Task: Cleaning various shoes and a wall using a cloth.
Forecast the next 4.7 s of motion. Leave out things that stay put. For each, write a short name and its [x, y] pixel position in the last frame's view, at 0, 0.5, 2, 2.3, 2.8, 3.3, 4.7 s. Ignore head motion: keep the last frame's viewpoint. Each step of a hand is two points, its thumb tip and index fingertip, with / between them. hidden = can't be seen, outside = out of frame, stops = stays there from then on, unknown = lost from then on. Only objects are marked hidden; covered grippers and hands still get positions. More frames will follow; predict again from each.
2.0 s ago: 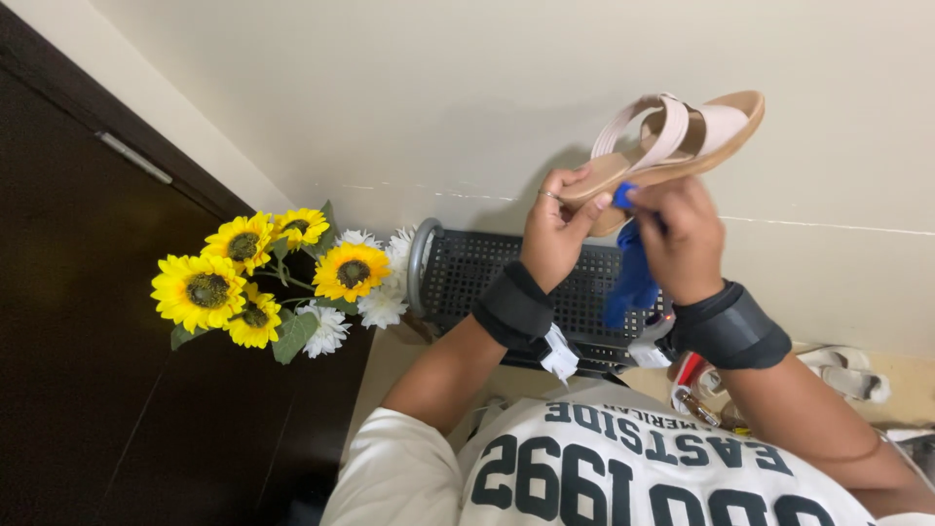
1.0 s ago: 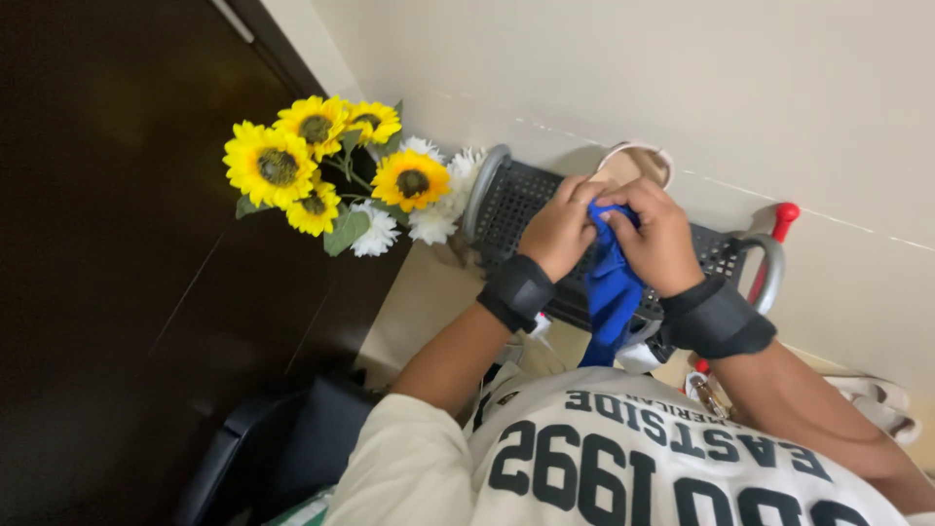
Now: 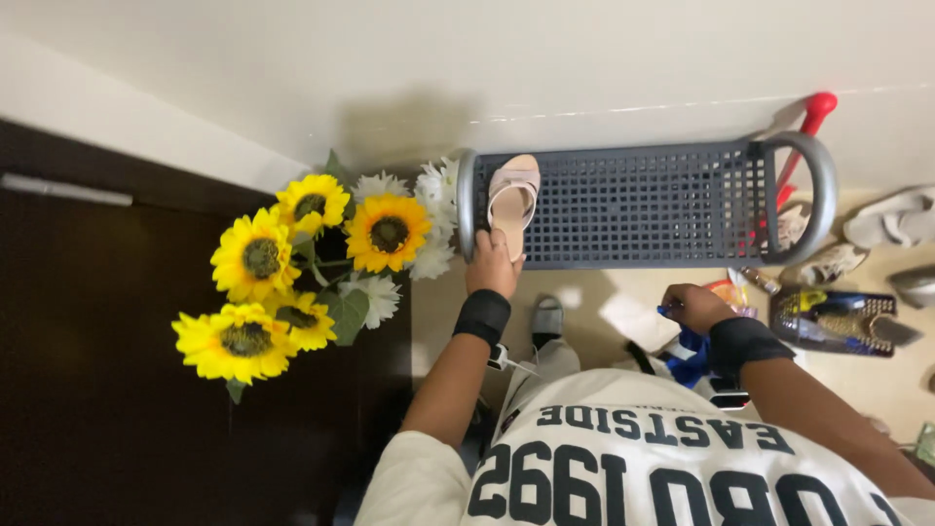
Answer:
blue cloth: [685, 355] [678, 371] [653, 385] [657, 375] [667, 374] [676, 382] [794, 454]
left hand: [523, 256]/[500, 238] [513, 274]/[491, 240] [507, 306]/[488, 295] [514, 305]/[498, 294] [512, 313]/[502, 301] [535, 343]/[529, 332] [768, 355]/[768, 344]
right hand: [665, 314]/[665, 306] [658, 340]/[658, 332] [627, 351]/[630, 347] [634, 342]/[637, 338] [649, 341]/[650, 337] [666, 352]/[666, 346] [839, 470]/[844, 476]

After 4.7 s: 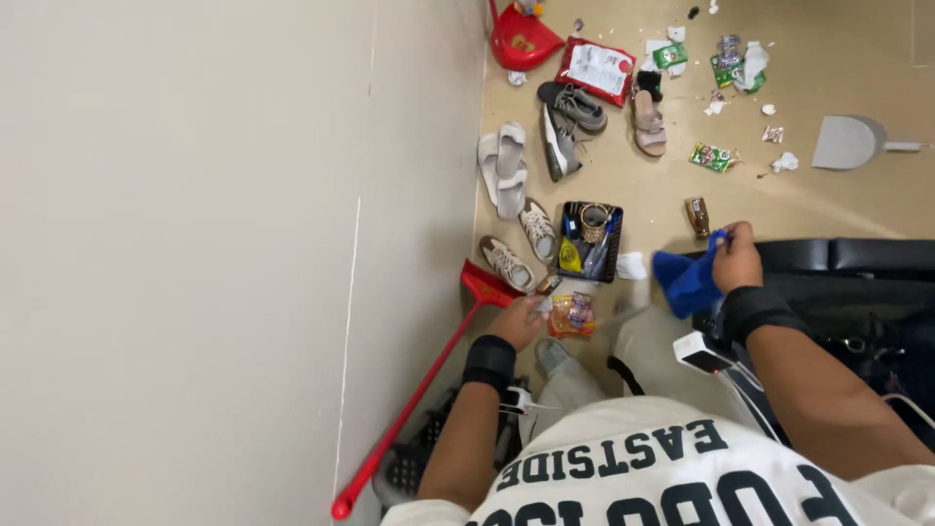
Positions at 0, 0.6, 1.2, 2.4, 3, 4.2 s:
pink wedge sandal: [649, 124] [649, 124] [649, 124] [614, 62] [498, 147] [351, 345]
blue cloth: [690, 278] [693, 110] [674, 63] [687, 38] [570, 181] [376, 325]
left hand: [547, 315]/[541, 299] [575, 192]/[562, 192] [621, 133]/[608, 132] [575, 138]/[534, 127] [474, 192]/[462, 189] [381, 387]/[338, 381]
right hand: [718, 235]/[727, 229] [694, 88]/[703, 88] [669, 50]/[679, 21] [665, 75]/[639, 57] [578, 166]/[543, 140] [365, 319]/[341, 327]

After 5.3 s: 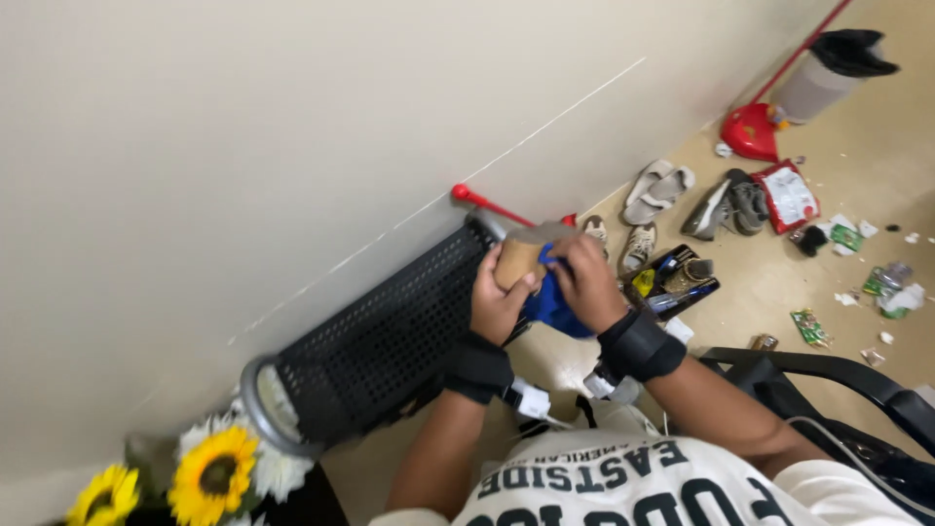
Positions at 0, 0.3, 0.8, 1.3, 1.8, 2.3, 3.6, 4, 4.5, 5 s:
pink wedge sandal: [526, 251] [539, 241] [532, 246] [530, 243] [540, 249] [546, 247] [533, 235] [518, 243] [491, 257] [400, 313]
blue cloth: [554, 302] [557, 288] [563, 297] [573, 287] [613, 260] [601, 277] [579, 264] [555, 286] [524, 281] [481, 302]
left hand: [531, 277]/[511, 244] [535, 281]/[510, 241] [538, 297]/[507, 253] [524, 298]/[490, 255] [496, 304]/[477, 263] [480, 275]/[477, 260] [513, 287]/[501, 274] [496, 281]/[492, 279] [475, 292]/[471, 294] [400, 353]/[397, 354]
right hand: [553, 269]/[553, 257] [560, 260]/[558, 250] [562, 249]/[564, 239] [578, 240]/[582, 231] [629, 208]/[638, 199] [631, 210]/[628, 204] [578, 234]/[583, 226] [550, 249]/[552, 241] [523, 256]/[523, 250] [422, 335]/[414, 331]

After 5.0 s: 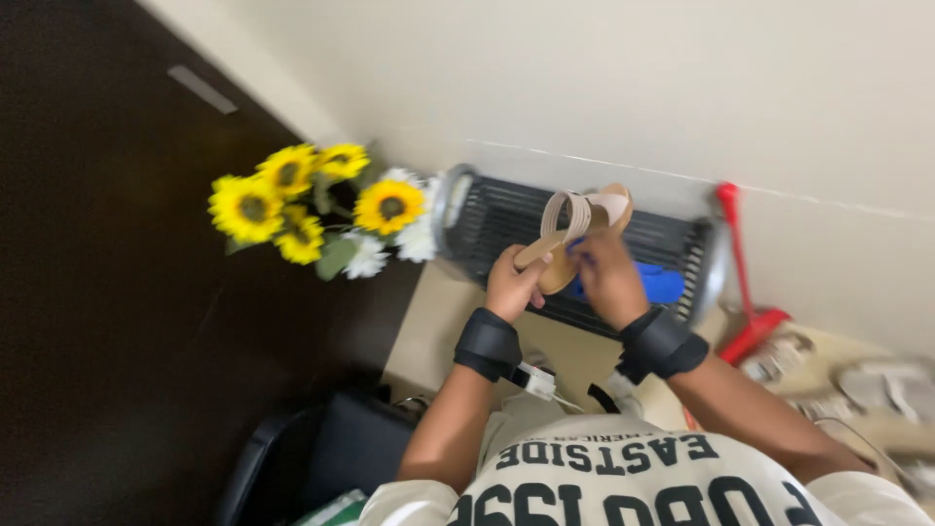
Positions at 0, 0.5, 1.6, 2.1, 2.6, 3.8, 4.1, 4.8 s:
pink wedge sandal: [576, 231] [372, 256] [221, 171] [347, 55] [340, 66] [344, 101] [331, 117] [379, 145]
blue cloth: [650, 282] [388, 315] [252, 281] [346, 158] [357, 180] [384, 147] [350, 210] [411, 163]
left hand: [547, 256]/[539, 256] [363, 298]/[364, 293] [238, 232]/[234, 226] [347, 124]/[348, 117] [334, 135]/[336, 126] [340, 161]/[345, 155] [329, 179]/[331, 171] [344, 187]/[355, 176]
right hand: [581, 258]/[580, 250] [374, 296]/[361, 290] [228, 263]/[216, 262] [339, 128]/[332, 126] [324, 126]/[314, 117] [335, 169]/[320, 164] [327, 151]/[317, 152] [402, 94]/[400, 86]

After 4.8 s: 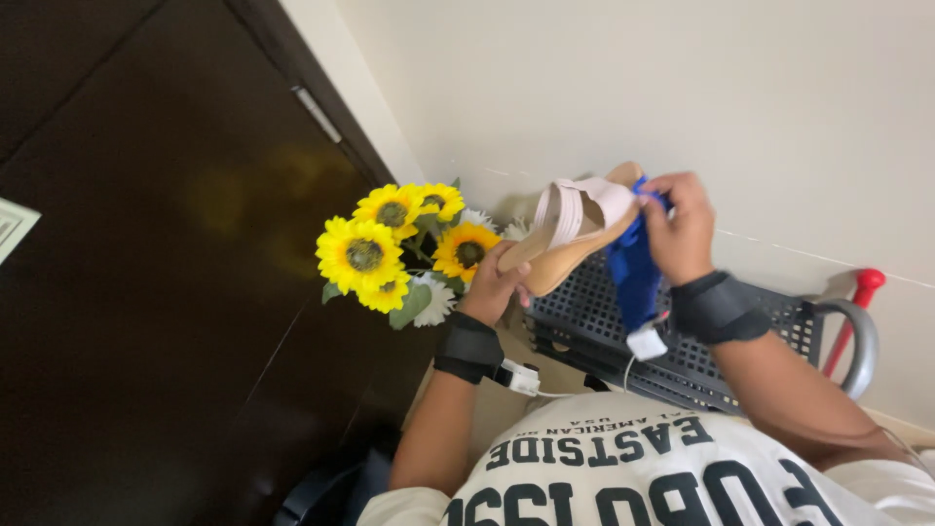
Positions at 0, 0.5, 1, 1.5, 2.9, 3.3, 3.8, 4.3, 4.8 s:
pink wedge sandal: [573, 229] [623, 283] [710, 322] [812, 377] [808, 361] [808, 365] [814, 391] [841, 377] [747, 353]
blue cloth: [634, 266] [702, 303] [793, 352] [910, 406] [832, 404] [785, 427] [799, 463] [751, 433] [740, 446]
left hand: [526, 264]/[528, 251] [548, 288]/[562, 276] [635, 321]/[637, 304] [737, 374]/[732, 354] [756, 380]/[743, 347] [760, 378]/[750, 349] [760, 411]/[763, 373] [753, 400]/[756, 346] [743, 342]/[749, 344]
right hand: [645, 198]/[649, 192] [729, 254]/[734, 247] [839, 303]/[843, 295] outside [839, 388]/[851, 382] [805, 400]/[814, 391] [854, 411]/[865, 415] [805, 394]/[814, 394] [783, 428]/[789, 418]

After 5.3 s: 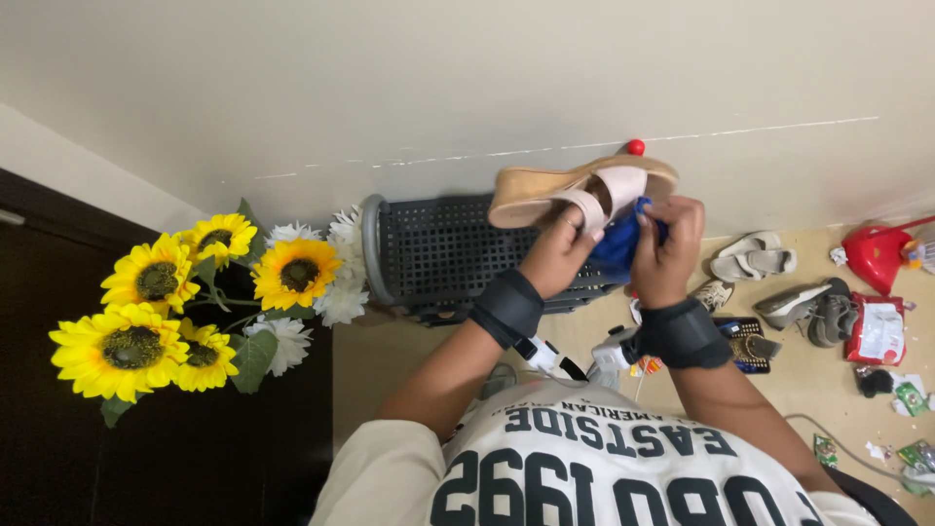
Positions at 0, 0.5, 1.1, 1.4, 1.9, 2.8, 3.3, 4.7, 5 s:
pink wedge sandal: [581, 193] [571, 196] [538, 170] [536, 183] [531, 218] [535, 212] [562, 212] [535, 251] [559, 292]
blue cloth: [619, 244] [609, 249] [587, 226] [581, 253] [648, 169] [643, 188] [621, 200] [568, 206] [614, 332]
left hand: [598, 236]/[598, 208] [588, 254]/[601, 240] [573, 212]/[570, 167] [566, 226]/[576, 187] [572, 251]/[579, 233] [574, 252]/[586, 238] [577, 266]/[600, 245] [567, 279]/[571, 263] [550, 323]/[556, 323]
right hand: [644, 216]/[650, 211] [616, 218]/[610, 209] [591, 215]/[590, 208] [628, 203]/[633, 199] [556, 227]/[554, 214] [596, 212]/[593, 202] [629, 189]/[629, 174] [539, 239]/[513, 223] [578, 280]/[587, 262]

